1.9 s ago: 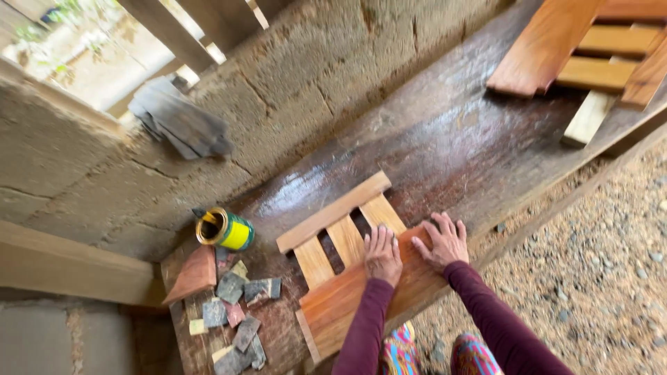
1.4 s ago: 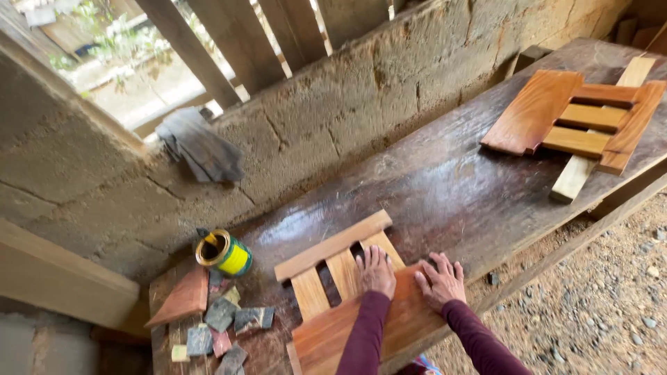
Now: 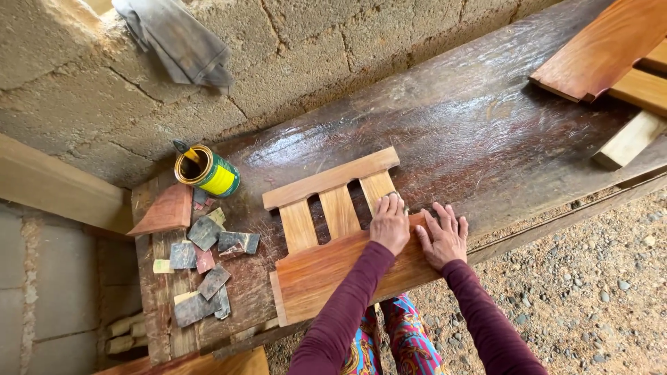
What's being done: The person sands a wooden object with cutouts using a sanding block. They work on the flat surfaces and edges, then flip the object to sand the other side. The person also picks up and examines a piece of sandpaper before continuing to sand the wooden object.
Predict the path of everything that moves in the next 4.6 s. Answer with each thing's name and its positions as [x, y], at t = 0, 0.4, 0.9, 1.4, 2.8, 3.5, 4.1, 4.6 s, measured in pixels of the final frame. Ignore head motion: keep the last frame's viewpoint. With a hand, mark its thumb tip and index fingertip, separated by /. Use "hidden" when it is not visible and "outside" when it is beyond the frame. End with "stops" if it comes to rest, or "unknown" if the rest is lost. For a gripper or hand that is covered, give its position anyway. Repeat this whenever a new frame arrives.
small folded gray sandpaper piece: [393, 202] [388, 207] [387, 223] [331, 248] [331, 247] [344, 191] [342, 217] [335, 216]
left hand: [404, 208]/[396, 197] [397, 215]/[393, 202] [398, 239]/[400, 223] [344, 256]/[350, 256] [344, 254]/[338, 241] [360, 199]/[353, 188] [355, 226]/[350, 212] [347, 222]/[342, 208]
right hand: [418, 227]/[425, 208] [419, 225]/[425, 207] [423, 223]/[424, 207] [447, 240]/[446, 225] [444, 237]/[444, 250] [433, 237]/[443, 252] stops

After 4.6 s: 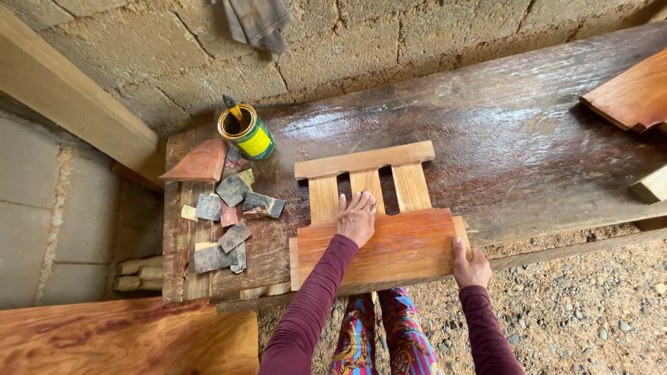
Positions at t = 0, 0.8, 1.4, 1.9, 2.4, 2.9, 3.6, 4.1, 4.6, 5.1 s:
small folded gray sandpaper piece: [362, 201] [359, 206] [368, 187] [354, 228] [316, 242] [342, 233] [379, 228] [417, 212] [426, 219] [407, 229]
left hand: [373, 209]/[370, 195] [366, 216]/[365, 204] [377, 199]/[378, 185] [370, 238]/[367, 222] [329, 248]/[325, 236] [358, 238]/[358, 232] [389, 235]/[384, 221] [430, 225]/[429, 211] [434, 233]/[438, 219] [413, 244]/[416, 228]

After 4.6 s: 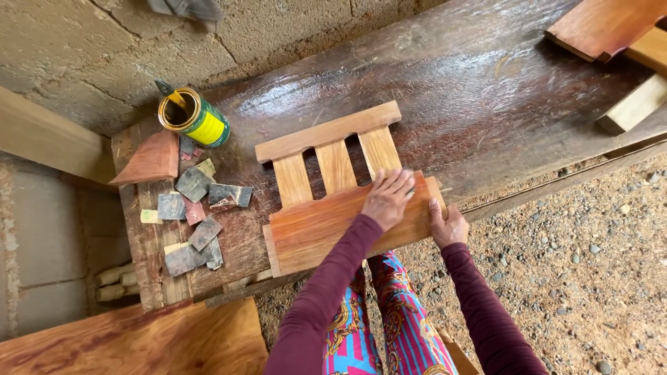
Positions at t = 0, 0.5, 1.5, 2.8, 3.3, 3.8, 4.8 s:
small folded gray sandpaper piece: [399, 181] [381, 194] [415, 184] [275, 218] [343, 228] [360, 224] [286, 239]
left hand: [409, 194]/[411, 179] [389, 209]/[390, 192] [424, 198]/[425, 181] [289, 219]/[283, 210] [358, 236]/[356, 232] [379, 234]/[376, 225] [298, 243]/[287, 228]
right hand: [433, 199]/[443, 218] [431, 199]/[442, 218] [440, 197]/[435, 217] [435, 191]/[437, 215] [433, 189]/[433, 214] [438, 193]/[436, 216] [424, 219]/[438, 204]

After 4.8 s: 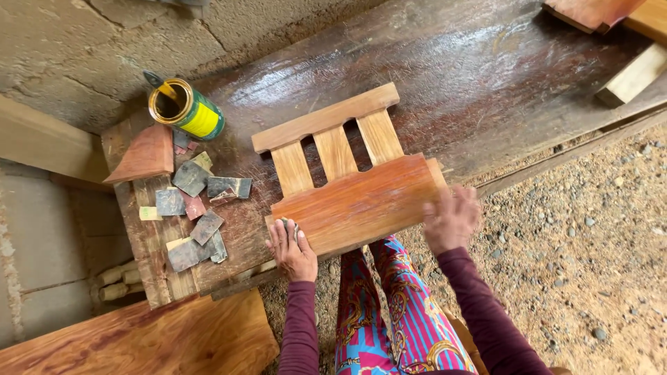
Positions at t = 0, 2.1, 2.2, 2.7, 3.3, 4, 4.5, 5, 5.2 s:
small folded gray sandpaper piece: [290, 229] [290, 227] [290, 227] [293, 231] [297, 227] [300, 225] [348, 193] [342, 195] [328, 233]
left hand: [302, 232]/[291, 218] [299, 231]/[291, 219] [299, 231]/[291, 218] [302, 233]/[295, 220] [307, 230]/[299, 219] [311, 227]/[302, 216] [359, 205]/[350, 195] [350, 211]/[344, 199] [342, 234]/[336, 221]
right hand: [427, 203]/[441, 187] [376, 182]/[392, 150] [376, 181]/[392, 150] [380, 180]/[396, 150] [384, 179]/[401, 149] [385, 177]/[403, 148] stops

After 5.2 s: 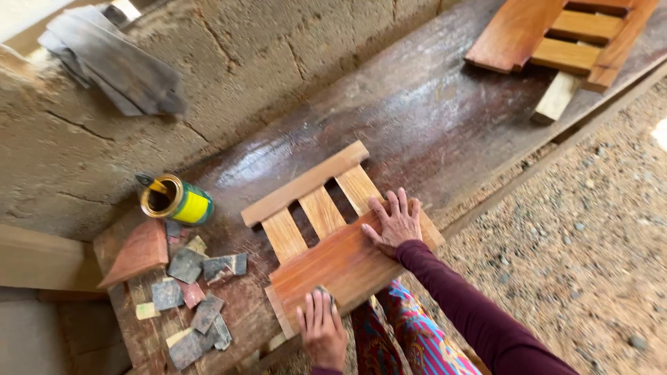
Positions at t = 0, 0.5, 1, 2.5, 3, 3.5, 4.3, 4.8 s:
slatted wooden panel with cutouts: [333, 235] [329, 229] [325, 237] [327, 238] [328, 234] [327, 240] [323, 247] [321, 243]
small folded gray sandpaper piece: [321, 298] [291, 286] [314, 285] [336, 264] [362, 253] [361, 247] [282, 292] outside
left hand: [335, 296]/[326, 284] [309, 285]/[303, 276] [332, 285]/[325, 275] [354, 267]/[347, 259] [379, 256]/[370, 243] [380, 250]/[375, 244] [300, 291]/[296, 286] outside
right hand: [363, 224]/[373, 196] [394, 218]/[400, 190] [399, 204]/[401, 194] [400, 202]/[399, 181] [403, 202]/[402, 180] [402, 208]/[398, 187] [396, 216]/[392, 196] [430, 236]/[434, 231]

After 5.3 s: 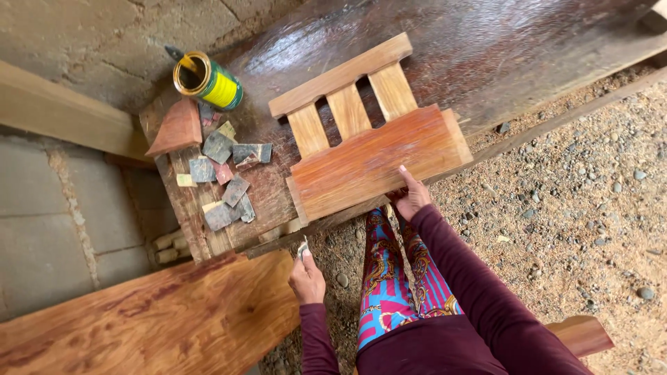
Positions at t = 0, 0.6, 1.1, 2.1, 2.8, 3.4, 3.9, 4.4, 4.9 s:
slatted wooden panel with cutouts: [362, 138] [390, 106] [361, 32] [391, 95] [390, 169] [382, 153] [378, 130] [379, 128] [375, 133]
small folded gray sandpaper piece: [302, 249] [299, 253] [303, 255] [288, 230] [273, 177] [286, 201] [304, 196] [311, 198] [316, 207]
left hand: [305, 251]/[308, 256] [300, 258]/[307, 268] [302, 260]/[309, 261] [282, 236]/[301, 238] [269, 185]/[282, 183] [285, 205]/[296, 222] [307, 205]/[308, 205] [322, 205]/[310, 195] [327, 214]/[316, 203]
right hand: [404, 170]/[401, 171] [432, 101]/[445, 99] [388, 40]/[385, 2] [488, 110]/[465, 88] [437, 225]/[424, 198] [424, 200]/[400, 186] [431, 164]/[402, 156] [339, 163]/[340, 122] [329, 160]/[324, 123]

